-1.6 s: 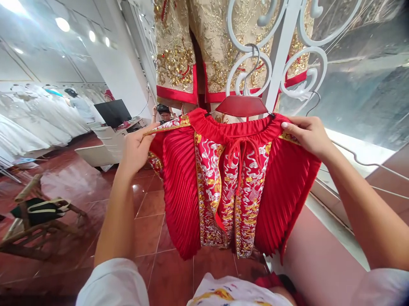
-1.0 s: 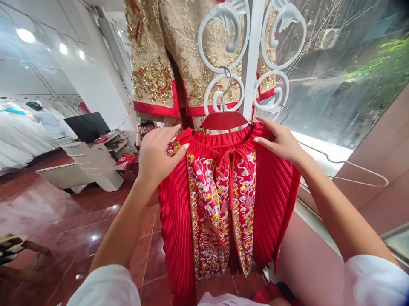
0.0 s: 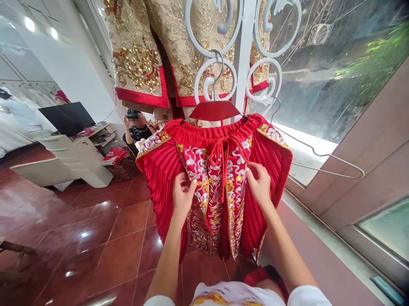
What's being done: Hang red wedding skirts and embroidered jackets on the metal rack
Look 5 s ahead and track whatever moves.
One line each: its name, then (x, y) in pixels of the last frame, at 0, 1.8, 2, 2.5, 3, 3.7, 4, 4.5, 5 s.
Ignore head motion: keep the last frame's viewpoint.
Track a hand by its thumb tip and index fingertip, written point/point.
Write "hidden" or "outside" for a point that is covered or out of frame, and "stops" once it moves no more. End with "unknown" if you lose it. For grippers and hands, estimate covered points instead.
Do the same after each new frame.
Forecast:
red pleated embroidered skirt: (216, 183) (213, 184) (212, 183) (210, 188) (202, 190) (209, 190) (215, 190) (217, 192) (212, 192)
right hand: (249, 169)/(248, 165) (284, 198)/(284, 191) (288, 168)/(298, 154) (261, 131)/(262, 119) (249, 133)/(245, 126) (254, 130)/(249, 127) (254, 119)/(250, 122) (256, 119)/(249, 114) (255, 105)/(251, 117)

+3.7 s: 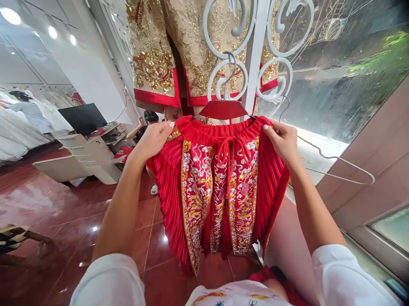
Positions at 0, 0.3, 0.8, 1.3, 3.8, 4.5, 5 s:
red pleated embroidered skirt: (219, 185) (226, 185) (227, 187) (223, 186) (215, 189) (223, 185) (216, 180)
right hand: (264, 127)/(259, 125) (265, 116)/(260, 120) (267, 116)/(260, 112) (267, 103)/(262, 114) (261, 127)/(255, 123) (269, 117)/(278, 131) (269, 118)/(273, 132)

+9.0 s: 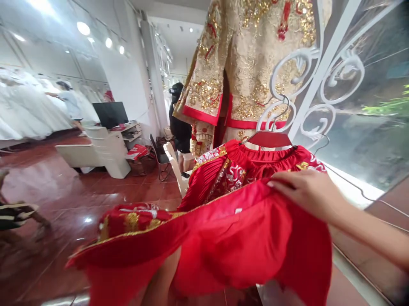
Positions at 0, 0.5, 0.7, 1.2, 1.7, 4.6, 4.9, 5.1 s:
red jacket with gold embroidery: (211, 242) (88, 272) (79, 234) (181, 154) (206, 199) (188, 181) (186, 181) (182, 181)
right hand: (272, 180)/(269, 178) (153, 205)/(147, 203) (142, 117)/(140, 118) (215, 102)/(207, 85) (234, 134)/(233, 136) unknown

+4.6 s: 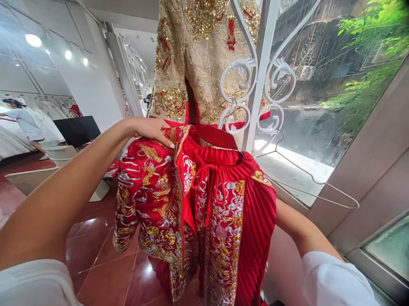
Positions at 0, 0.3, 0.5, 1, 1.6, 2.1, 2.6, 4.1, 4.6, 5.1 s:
red pleated embroidered skirt: (230, 225) (230, 225) (230, 225) (230, 225) (230, 225) (229, 216) (236, 235) hidden hidden (238, 197)
red jacket with gold embroidery: (157, 191) (154, 191) (149, 192) (173, 191) (182, 177) (185, 189) (197, 181) (203, 185) (207, 189) (214, 189)
left hand: (172, 148)/(175, 145) (172, 147)/(173, 145) (174, 147)/(172, 147) (181, 157)/(181, 156) (186, 160)/(188, 154) (238, 155)/(243, 135) (276, 170)/(270, 161) unknown

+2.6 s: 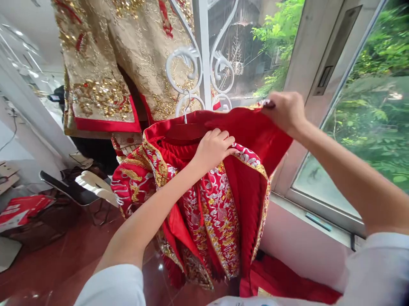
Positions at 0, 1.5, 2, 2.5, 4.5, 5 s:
red pleated embroidered skirt: (217, 212) hidden hidden (211, 183) (213, 188) (185, 171)
red jacket with gold embroidery: (166, 183) (174, 184) (180, 186) (187, 183) (193, 185) (189, 188)
right hand: (259, 109)/(267, 113) (215, 206)/(215, 181) (240, 201)/(234, 185) (295, 166)/(292, 149) (288, 176)/(283, 158) (253, 198)/(244, 180)

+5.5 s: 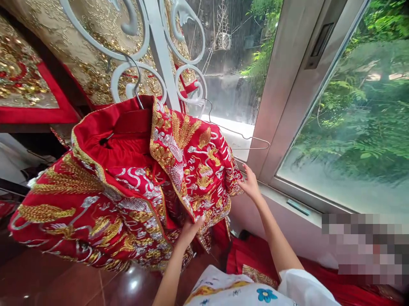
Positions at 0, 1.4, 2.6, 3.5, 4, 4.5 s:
red jacket with gold embroidery: (144, 196) (139, 199) (164, 194) (152, 220) (164, 211) (161, 203)
left hand: (203, 214)/(204, 210) (192, 216)/(194, 219) (184, 242)/(187, 242) (73, 156)/(79, 180) (98, 133)/(95, 151) (101, 131)/(79, 149)
right hand: (236, 180)/(240, 166) (204, 181)/(207, 167) (221, 205)/(224, 210) (179, 128)/(170, 103) (179, 128)/(174, 105) (202, 109)/(202, 113)

